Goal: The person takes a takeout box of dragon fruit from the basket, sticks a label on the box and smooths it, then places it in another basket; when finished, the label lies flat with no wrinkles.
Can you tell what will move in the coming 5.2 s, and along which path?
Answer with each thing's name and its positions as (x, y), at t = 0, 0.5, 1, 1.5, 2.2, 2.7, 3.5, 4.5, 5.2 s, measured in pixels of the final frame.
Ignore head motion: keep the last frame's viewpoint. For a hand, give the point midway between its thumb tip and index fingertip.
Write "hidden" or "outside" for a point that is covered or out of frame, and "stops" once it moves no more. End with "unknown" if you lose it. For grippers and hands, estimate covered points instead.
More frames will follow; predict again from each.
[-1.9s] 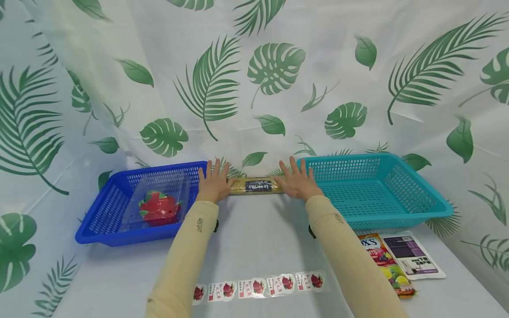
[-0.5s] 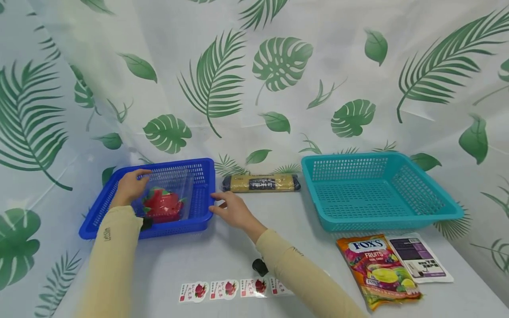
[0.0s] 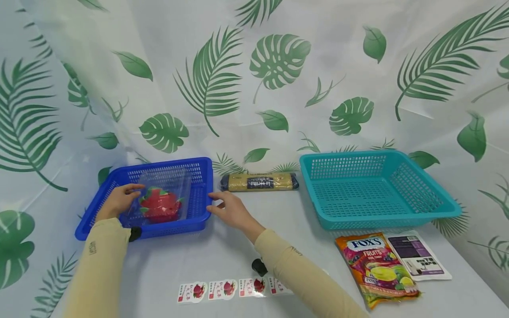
clear plastic box of dragon fruit: (161, 198) (173, 196) (175, 196) (176, 196) (176, 196) (176, 183) (200, 171) (254, 202) (261, 212)
left hand: (151, 190) (166, 189) (167, 190) (169, 190) (169, 187) (167, 171) (194, 159) (251, 192) (259, 200)
right hand: (217, 201) (217, 201) (217, 201) (217, 201) (217, 201) (217, 200) (232, 160) (278, 188) (284, 197)

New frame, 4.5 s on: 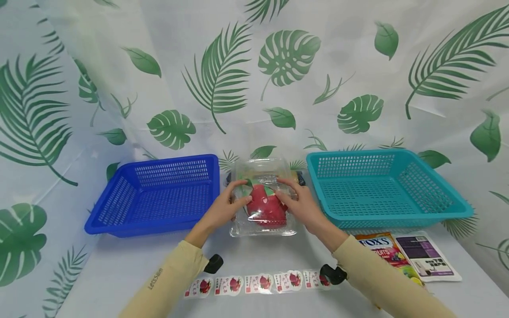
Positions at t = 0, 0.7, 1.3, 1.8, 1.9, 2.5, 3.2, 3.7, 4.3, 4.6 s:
clear plastic box of dragon fruit: (263, 200) (269, 210) stops
left hand: (258, 189) (265, 197) (266, 197) (264, 201) (264, 201) (262, 200) stops
right hand: (285, 186) (291, 195) (293, 194) (297, 196) (297, 197) (297, 198) stops

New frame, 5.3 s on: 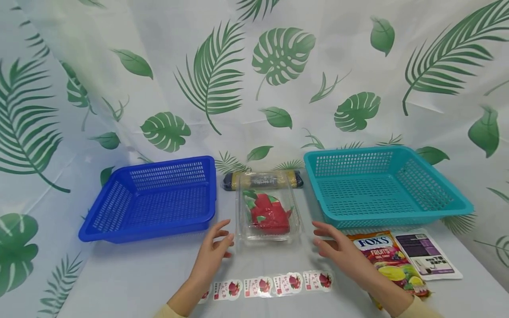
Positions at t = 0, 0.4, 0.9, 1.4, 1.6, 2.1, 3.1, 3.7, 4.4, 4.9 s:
left hand: (239, 225) (236, 243) (283, 277) (303, 284) stops
right hand: (320, 229) (336, 254) (337, 276) (338, 279) (338, 279) (336, 278) stops

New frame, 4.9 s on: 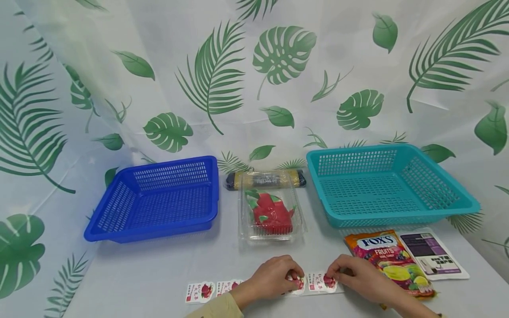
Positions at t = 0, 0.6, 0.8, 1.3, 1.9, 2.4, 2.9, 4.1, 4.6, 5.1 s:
dragon fruit label sticker: (323, 282) (327, 279) (325, 276) (318, 246) (302, 225) (288, 201) (280, 185) (268, 191) stops
left hand: (309, 281) (309, 282) (308, 280) (310, 238) (309, 225) (298, 201) (290, 182) (276, 188) stops
right hand: (338, 276) (340, 274) (338, 270) (333, 237) (313, 209) (306, 186) (292, 180) (280, 187) stops

